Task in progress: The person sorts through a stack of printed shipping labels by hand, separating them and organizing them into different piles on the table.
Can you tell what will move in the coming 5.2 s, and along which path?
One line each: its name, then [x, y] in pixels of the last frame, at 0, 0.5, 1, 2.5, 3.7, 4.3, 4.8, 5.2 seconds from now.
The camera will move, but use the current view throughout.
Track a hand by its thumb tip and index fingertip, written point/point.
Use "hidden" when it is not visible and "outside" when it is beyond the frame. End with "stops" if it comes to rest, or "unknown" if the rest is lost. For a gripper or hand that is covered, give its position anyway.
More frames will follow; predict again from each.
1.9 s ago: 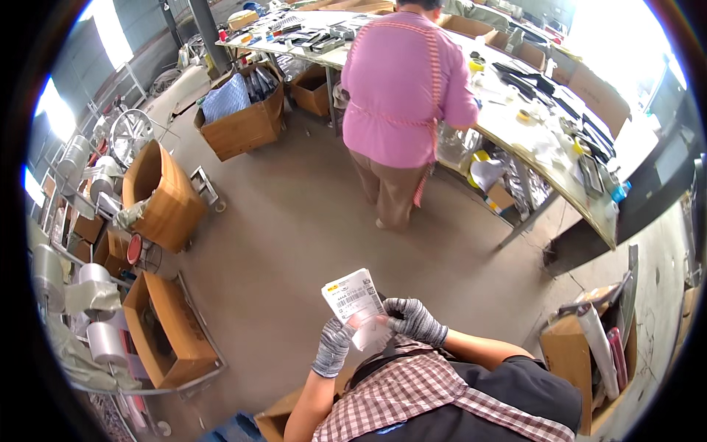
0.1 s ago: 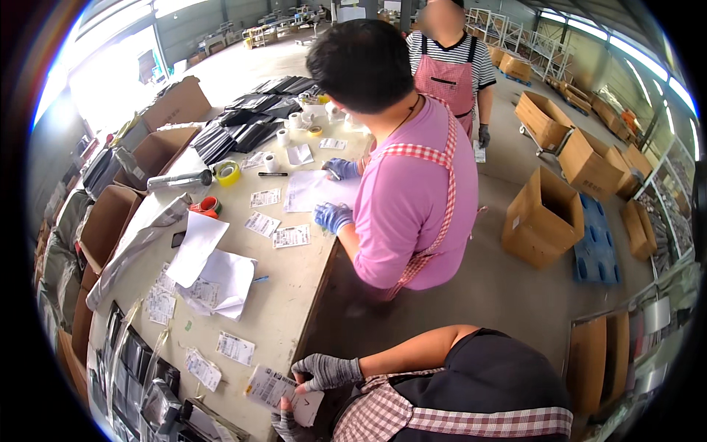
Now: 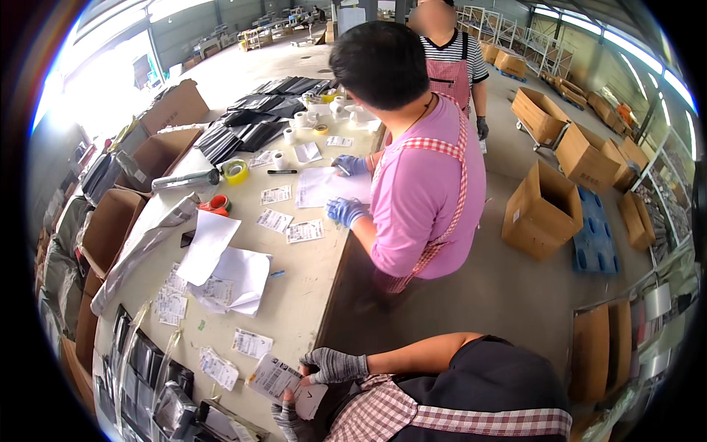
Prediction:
stack of shipping labels: [285, 385] [242, 388] [228, 367] [212, 394] [219, 384] [216, 383] [217, 383] [232, 392]
white shipping label: [252, 344] [252, 344] [252, 344] [246, 344] [208, 343] stops
left hand: [287, 398]/[297, 386] [243, 391]/[259, 382] [229, 374]/[244, 367] [210, 401]/[217, 397] [215, 391]/[223, 387] [211, 390]/[221, 385] [211, 389]/[223, 387] [230, 400]/[236, 397]
right hand: [305, 382]/[308, 375] [260, 386]/[265, 378] [240, 360]/[247, 355] [276, 350]/[260, 347] [232, 379]/[240, 370] [230, 376]/[239, 368] [229, 375]/[240, 370] [244, 382]/[252, 374]

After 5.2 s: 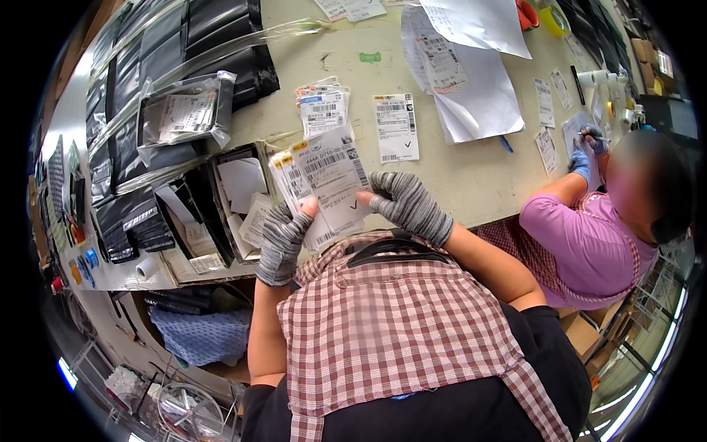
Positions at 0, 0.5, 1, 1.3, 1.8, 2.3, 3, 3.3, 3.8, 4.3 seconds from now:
stack of shipping labels: [320, 187] [317, 186] [319, 175] [321, 177] [329, 196] [321, 190] [276, 193] [277, 189] [287, 184] [288, 191]
white shipping label: [334, 179] [325, 180] [324, 169] [326, 173] [333, 196] [344, 204] [345, 142] [333, 132] stops
white shipping label: hidden hidden hidden hidden hidden hidden [280, 191] [282, 188] [293, 183] [295, 190]
left hand: [311, 201]/[316, 193] [312, 194]/[319, 192] [315, 188]/[319, 188] [314, 189]/[318, 186] [325, 210]/[324, 208] [318, 210]/[322, 200] [263, 203]/[272, 193] [264, 199]/[275, 187] [278, 197]/[284, 185] [280, 201]/[284, 187]
right hand: [358, 200]/[374, 196] [352, 189]/[365, 191] [358, 164]/[366, 163] [362, 165]/[364, 159] [356, 170]/[332, 137] [366, 157]/[363, 148] [358, 106]/[364, 108] [351, 99]/[361, 94] [332, 189]/[341, 181] [335, 193]/[343, 185]

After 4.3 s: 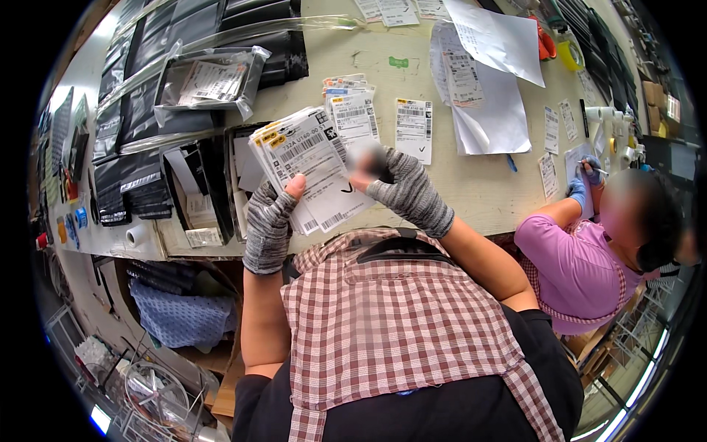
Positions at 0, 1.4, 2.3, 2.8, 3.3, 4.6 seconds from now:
stack of shipping labels: [308, 170] [314, 180] [277, 178] [293, 172] stops
white shipping label: [318, 168] [328, 178] [347, 132] [347, 116] stops
white shipping label: hidden hidden [284, 178] [301, 169] [304, 169] [438, 140]
left hand: [300, 177]/[303, 167] [305, 183]/[308, 173] [270, 183]/[273, 169] [280, 178]/[288, 166] [280, 177]/[290, 168] [284, 174]/[288, 164]
right hand: [354, 180]/[361, 174] [351, 199]/[357, 188] [369, 145]/[384, 138] [327, 189]/[348, 185] [331, 186]/[350, 183] [449, 159]/[451, 164]

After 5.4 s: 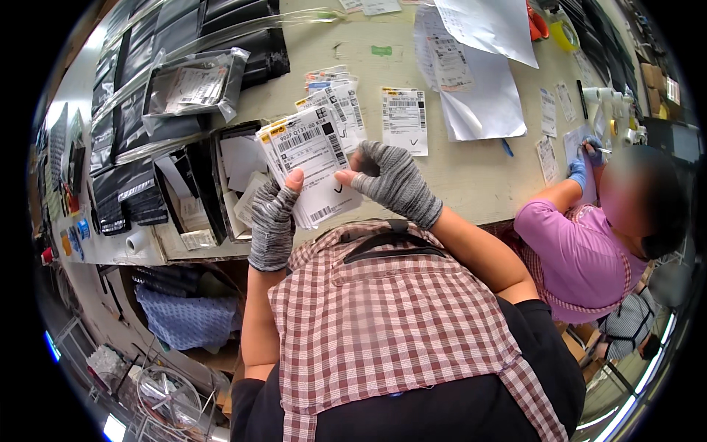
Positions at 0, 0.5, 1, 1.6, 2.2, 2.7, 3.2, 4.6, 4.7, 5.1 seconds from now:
stack of shipping labels: [308, 166] [309, 167] [315, 167] [311, 172] [327, 160] [313, 152] [319, 152] [260, 160] [265, 159] [297, 151]
white shipping label: [315, 165] [313, 166] [326, 159] [325, 171] [333, 147] [377, 119] [356, 119] [328, 114] [326, 103] [326, 103]
white shipping label: hidden hidden hidden hidden hidden hidden hidden [264, 157] [268, 157] [301, 147]
left hand: [297, 170]/[306, 163] [290, 175]/[301, 168] [295, 176]/[306, 167] [291, 179]/[305, 170] [305, 156]/[319, 162] [308, 154]/[315, 155] [315, 151]/[326, 151] [245, 169]/[255, 157] [248, 168]/[259, 158] [279, 157]/[294, 158]
right hand: [341, 177]/[357, 172] [345, 178]/[357, 174] [349, 174]/[356, 171] [347, 178]/[353, 171] [365, 174]/[367, 169] [386, 148]/[386, 148] [382, 150]/[382, 151] [359, 125]/[368, 117] [358, 128]/[367, 120] [329, 156]/[343, 155]

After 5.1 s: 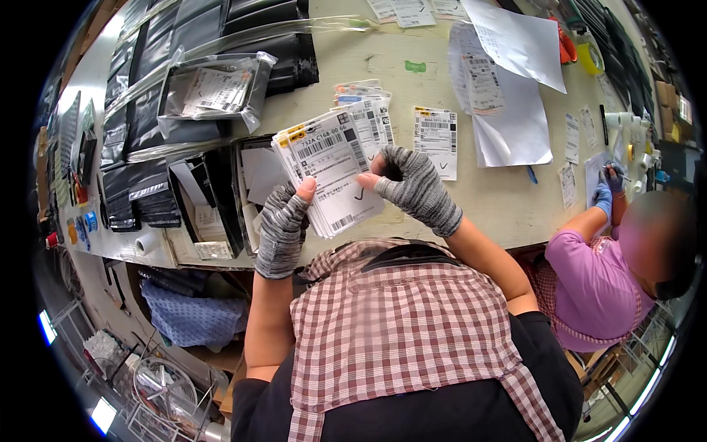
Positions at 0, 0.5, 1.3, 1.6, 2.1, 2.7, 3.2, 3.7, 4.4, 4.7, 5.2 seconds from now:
stack of shipping labels: [327, 171] [322, 173] [330, 167] [345, 167] [331, 176] [324, 175] [293, 169] [317, 169] [321, 172] stops
white shipping label: [334, 170] [330, 170] [428, 143] [437, 142] stops
white shipping label: hidden hidden [344, 159] [365, 157] [368, 153] [355, 157] [354, 146] [363, 120] stops
white shipping label: hidden hidden hidden hidden hidden hidden [299, 166] [323, 166] [334, 166] stops
left hand: [309, 178]/[322, 177] [305, 182]/[315, 178] [316, 175]/[325, 173] [328, 170]/[339, 175] [329, 175]/[337, 176] [315, 175]/[328, 174] [275, 177]/[290, 169] [301, 178]/[317, 173] [305, 182]/[316, 177] [306, 180]/[317, 177] [314, 183]/[322, 178]
right hand: [361, 179]/[374, 178] [362, 178]/[369, 175] [445, 155]/[448, 157] [418, 166]/[430, 167] [380, 179]/[395, 182] [375, 175]/[389, 171] [382, 158]/[395, 156] [354, 186]/[370, 181] [359, 177]/[370, 178] [362, 181]/[376, 181] [366, 181]/[369, 148]

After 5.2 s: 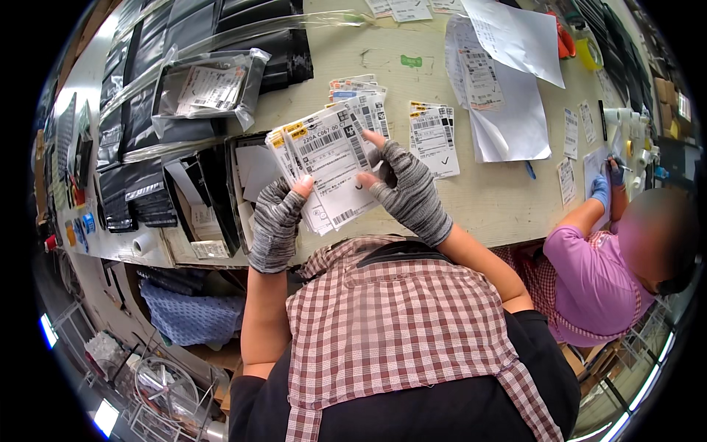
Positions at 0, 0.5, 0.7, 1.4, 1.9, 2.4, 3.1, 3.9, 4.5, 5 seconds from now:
stack of shipping labels: [320, 170] [321, 171] [320, 170] [317, 169] [320, 167] [320, 173] [312, 154] [324, 157] [321, 160] [356, 169]
white shipping label: [334, 165] [333, 164] [333, 166] [366, 135] [379, 124] stops
white shipping label: hidden hidden hidden [324, 164] [332, 158] [346, 158] [439, 159] [442, 146] stops
left hand: [309, 180]/[317, 175] [310, 181]/[318, 175] [313, 180]/[318, 175] [301, 178]/[310, 174] [309, 174]/[319, 174] [312, 176]/[322, 176] [297, 162]/[304, 158] [310, 164]/[317, 160] [307, 169]/[313, 163] [339, 176]/[345, 172]
right hand: [362, 178]/[365, 143] [365, 179]/[367, 135] [366, 178]/[364, 144] [387, 134]/[396, 119] [360, 173]/[373, 167] [367, 172]/[378, 169] [453, 177]/[451, 177] [457, 160]/[458, 162] [456, 161]/[463, 167] [376, 189]/[392, 182]

